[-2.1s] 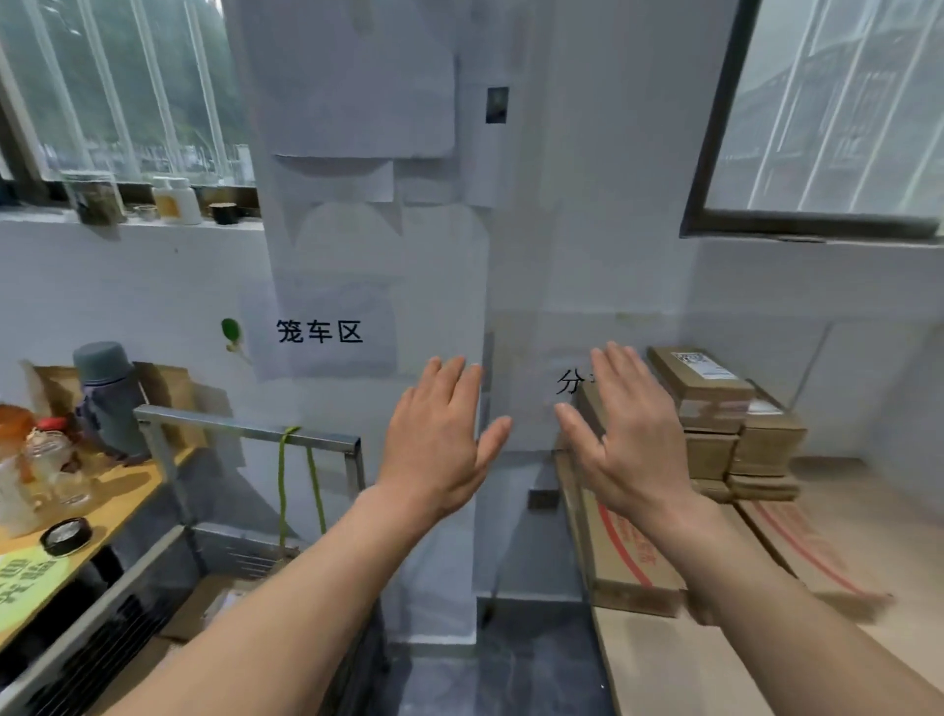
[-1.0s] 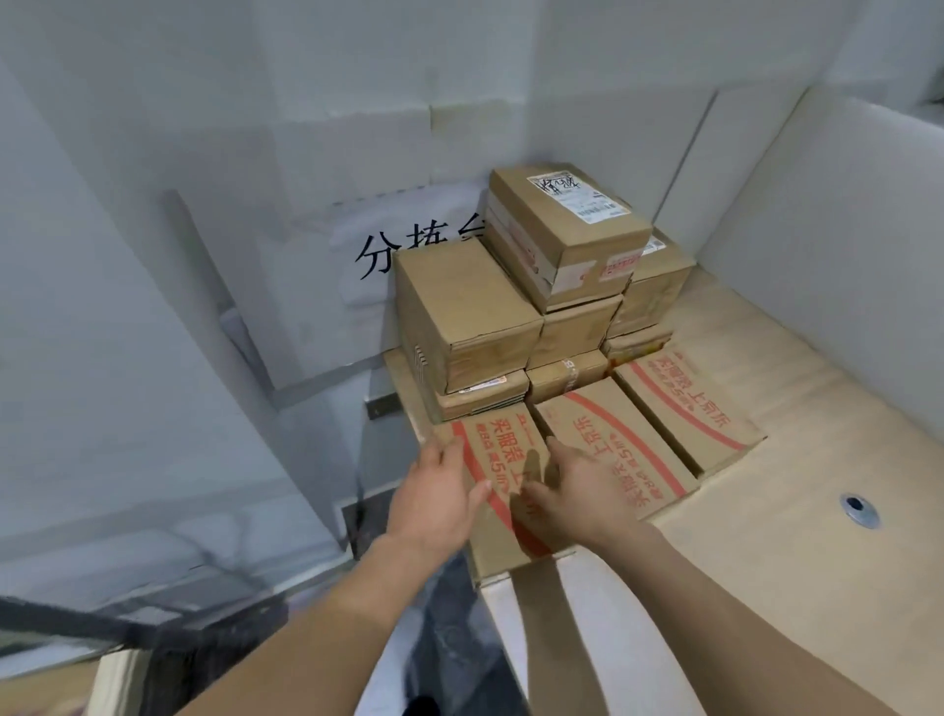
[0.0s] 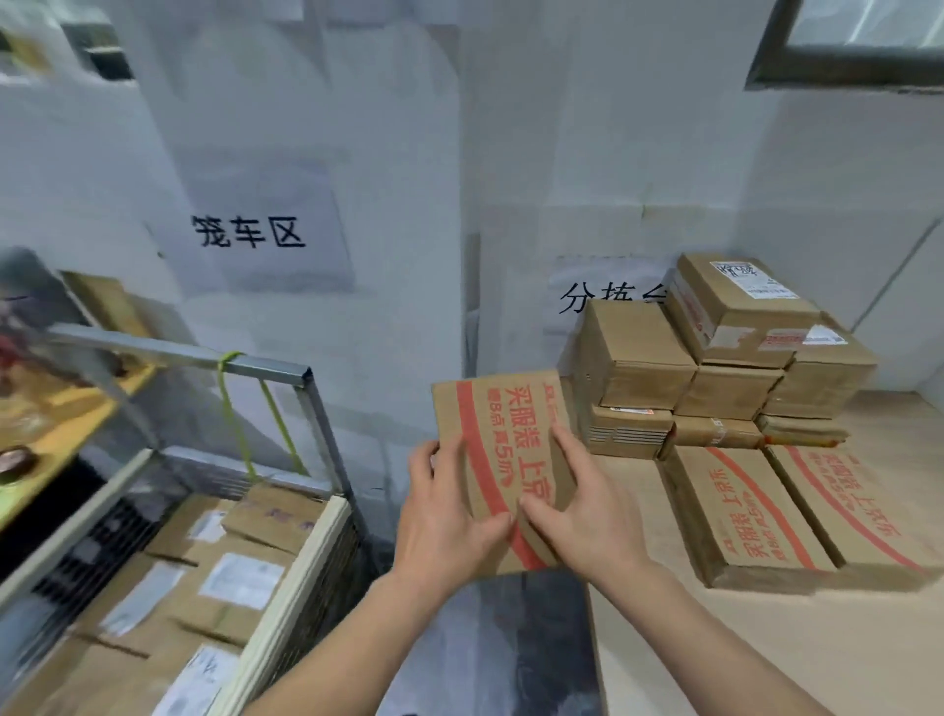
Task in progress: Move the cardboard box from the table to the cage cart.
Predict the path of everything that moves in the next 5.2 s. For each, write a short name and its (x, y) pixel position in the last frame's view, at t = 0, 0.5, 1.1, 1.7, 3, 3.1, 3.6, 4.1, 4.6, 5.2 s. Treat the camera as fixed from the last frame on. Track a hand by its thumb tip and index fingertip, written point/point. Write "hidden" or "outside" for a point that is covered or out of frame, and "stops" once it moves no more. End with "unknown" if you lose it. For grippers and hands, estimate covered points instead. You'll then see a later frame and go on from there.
flat cardboard box with red print: (509, 466) (65, 512) outside outside outside outside outside stops
left hand: (519, 511)/(465, 432) (50, 585)/outside unknown
right hand: (522, 497)/(555, 420) (79, 570)/(128, 418) outside outside outside outside outside (110, 560)/(219, 446) (703, 412)/(749, 347) (761, 479)/(789, 468)

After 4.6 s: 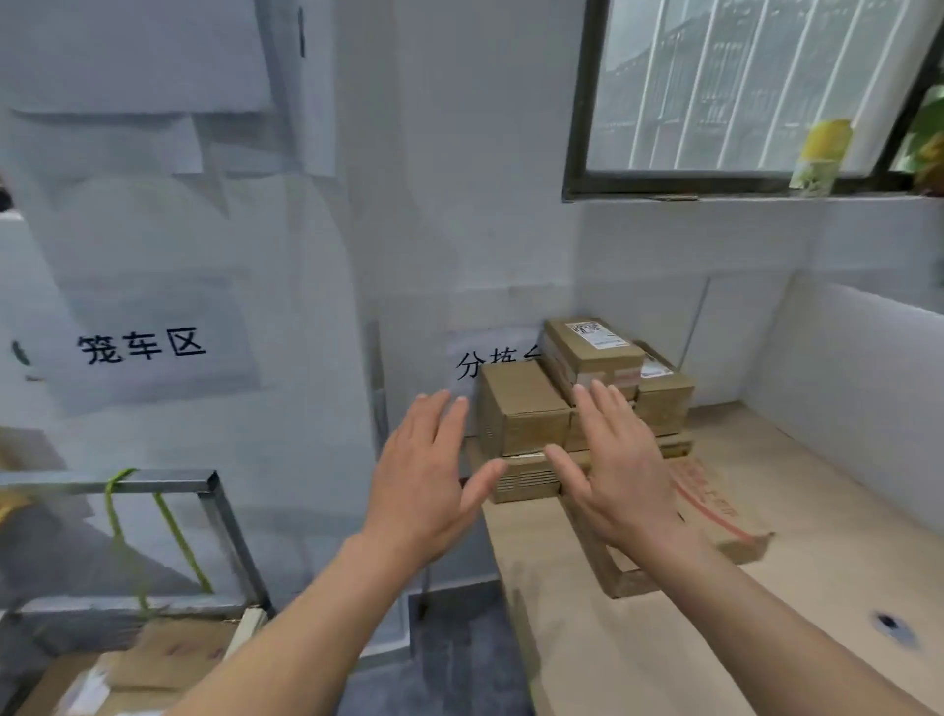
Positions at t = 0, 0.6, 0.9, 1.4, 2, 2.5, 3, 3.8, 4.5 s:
flat cardboard box with red print: (612, 554) (612, 554) (616, 523) (598, 564) (508, 479) outside hidden outside outside
left hand: (499, 455)/(458, 409) (599, 473)/(587, 448) (598, 493)/(587, 473) (594, 549)/(583, 506) (500, 532)/(462, 457) outside unknown
right hand: (551, 444)/(578, 391) (630, 492)/(650, 479) (618, 505)/(637, 503) (600, 549)/(635, 522) (508, 524)/(547, 451) outside unknown

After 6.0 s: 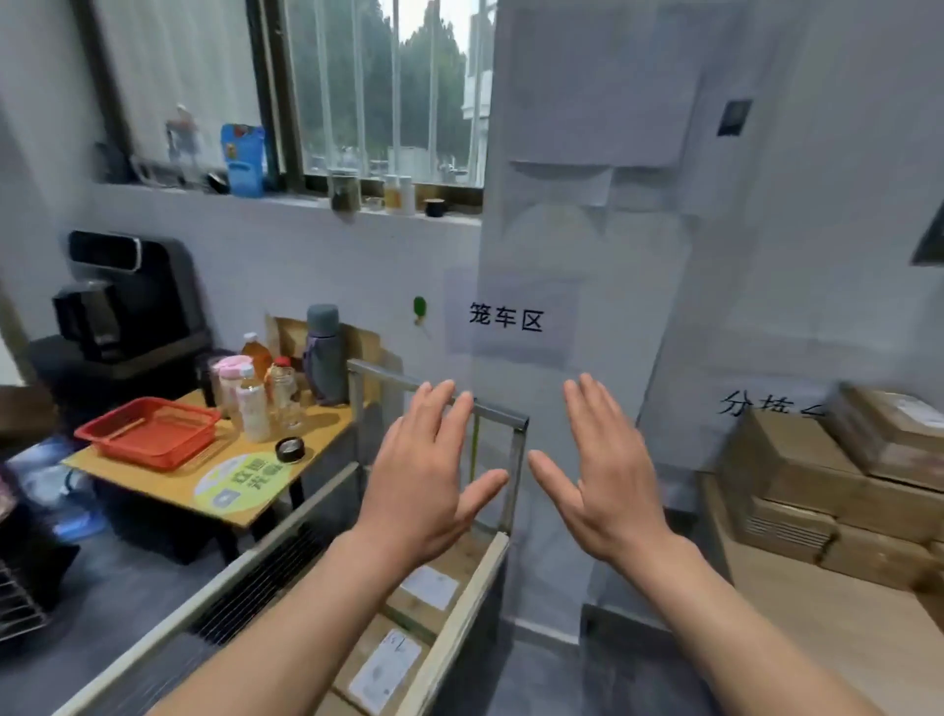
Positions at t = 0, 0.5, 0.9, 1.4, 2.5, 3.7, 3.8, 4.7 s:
flat cardboard box with red print: outside outside outside outside (935, 696) (450, 420) (378, 403) outside
left hand: (503, 466)/(463, 399) outside/(895, 386) outside outside (924, 692)/(922, 640) (452, 492)/(431, 396) (389, 478)/(357, 380) outside
right hand: (533, 449)/(568, 383) outside outside outside (943, 703)/outside (458, 505)/(470, 409) (397, 489)/(406, 392) outside

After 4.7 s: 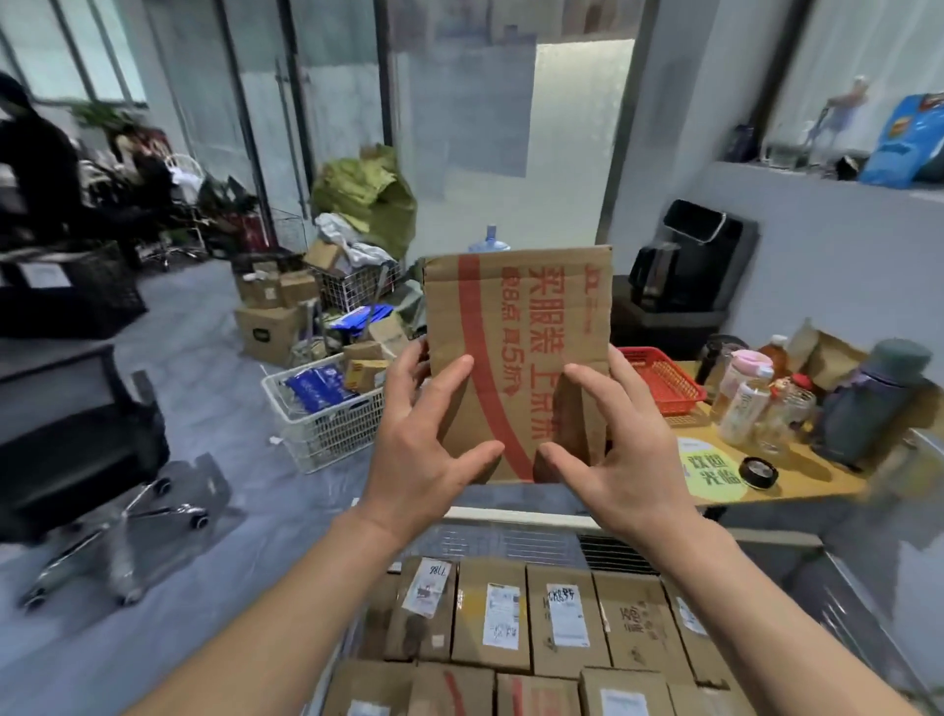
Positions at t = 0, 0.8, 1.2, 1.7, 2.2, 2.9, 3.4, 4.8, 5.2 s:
flat cardboard box with red print: (518, 363) (324, 394) (377, 530) (363, 649) (356, 704) (338, 633) (338, 633) hidden hidden
left hand: (497, 442)/(462, 356) (357, 463)/(335, 399) (377, 591)/(375, 528) (355, 706)/(354, 640) outside/(347, 714) (392, 606)/(394, 559) (510, 496)/(503, 422) unknown
right hand: (546, 448)/(568, 366) (389, 461)/(404, 406) (398, 600)/(424, 545) outside/(392, 651) outside (417, 601)/(436, 568) (540, 486)/(587, 449) unknown

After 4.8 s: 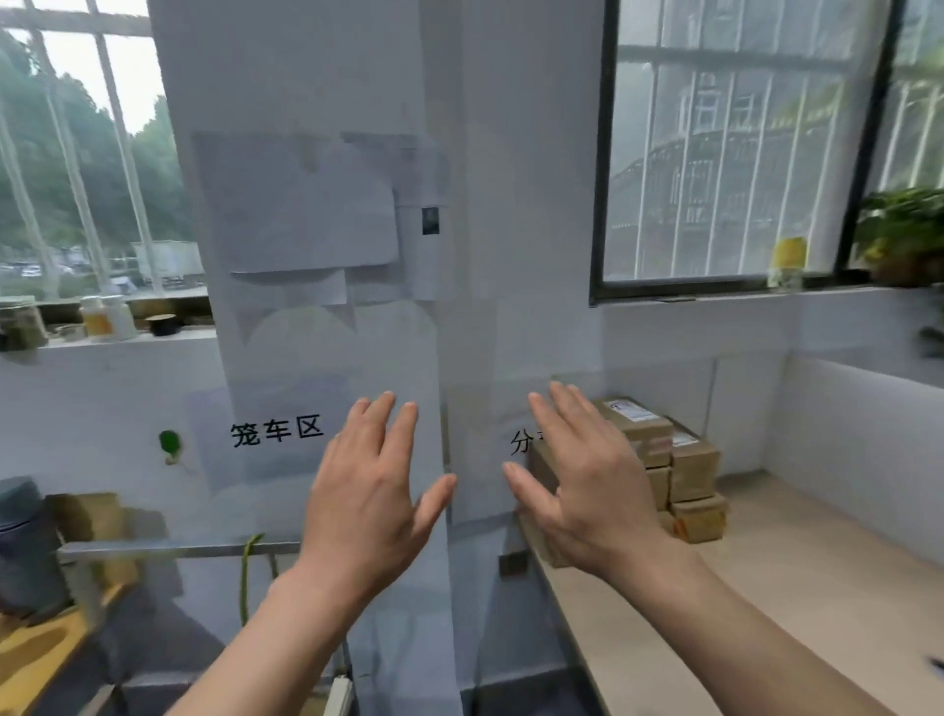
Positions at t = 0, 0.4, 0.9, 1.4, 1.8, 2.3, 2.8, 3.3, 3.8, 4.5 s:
plain brown cardboard box: (543, 465) (543, 465) (543, 465) (543, 465) (565, 453) (559, 464) (558, 439) (534, 411) (391, 433) (13, 623)
left hand: (449, 473)/(402, 414) (507, 472)/(476, 420) (570, 427)/(545, 396) (567, 432)/(548, 406) (556, 444)/(542, 422) (554, 462)/(542, 447) (554, 450)/(542, 424) (530, 444)/(509, 397) (387, 484)/(352, 425) (5, 701)/outside
right hand: (509, 463)/(535, 402) (579, 461)/(601, 418) (633, 417)/(646, 393) (606, 435)/(620, 417) (573, 454)/(587, 441) (568, 460)/(585, 454) (561, 450)/(576, 429) (544, 440)/(558, 397) (404, 470)/(413, 417) (67, 655)/(59, 581)

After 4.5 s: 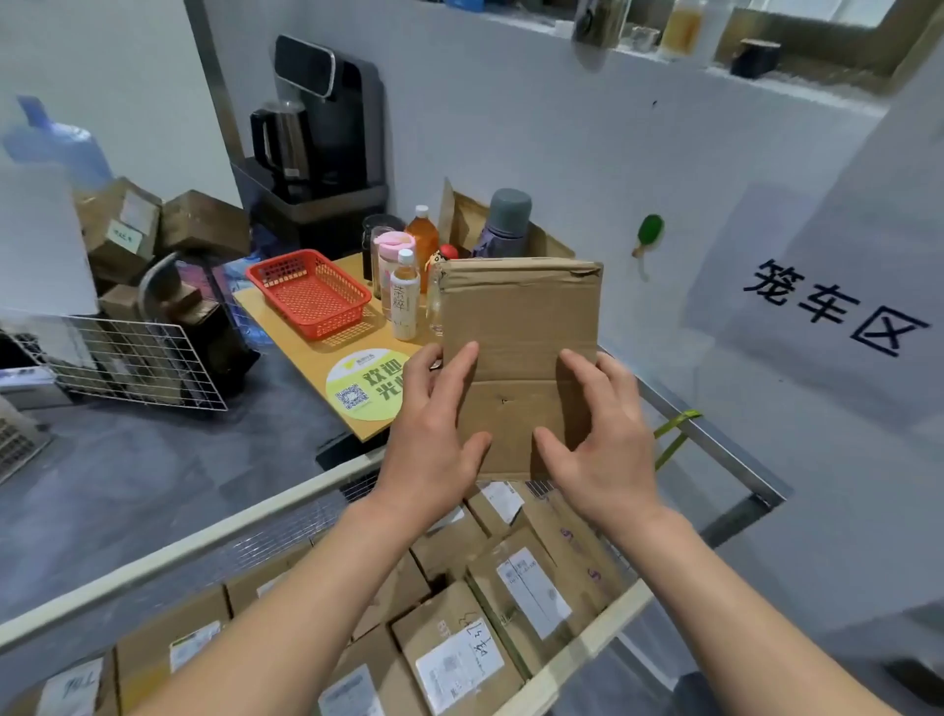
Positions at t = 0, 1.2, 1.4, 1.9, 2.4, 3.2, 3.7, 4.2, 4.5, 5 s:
plain brown cardboard box: (519, 369) (469, 477) (472, 472) (498, 462) (497, 457) (577, 508) (802, 649) hidden hidden hidden
left hand: (487, 435)/(470, 342) (466, 501)/(447, 462) (473, 497)/(452, 460) (495, 491)/(483, 462) (486, 480)/(465, 453) (568, 428)/(525, 351) outside unknown
right hand: (537, 433)/(566, 356) (487, 487)/(481, 454) (492, 478)/(483, 448) (508, 475)/(501, 453) (505, 475)/(497, 452) (599, 417)/(644, 354) outside unknown

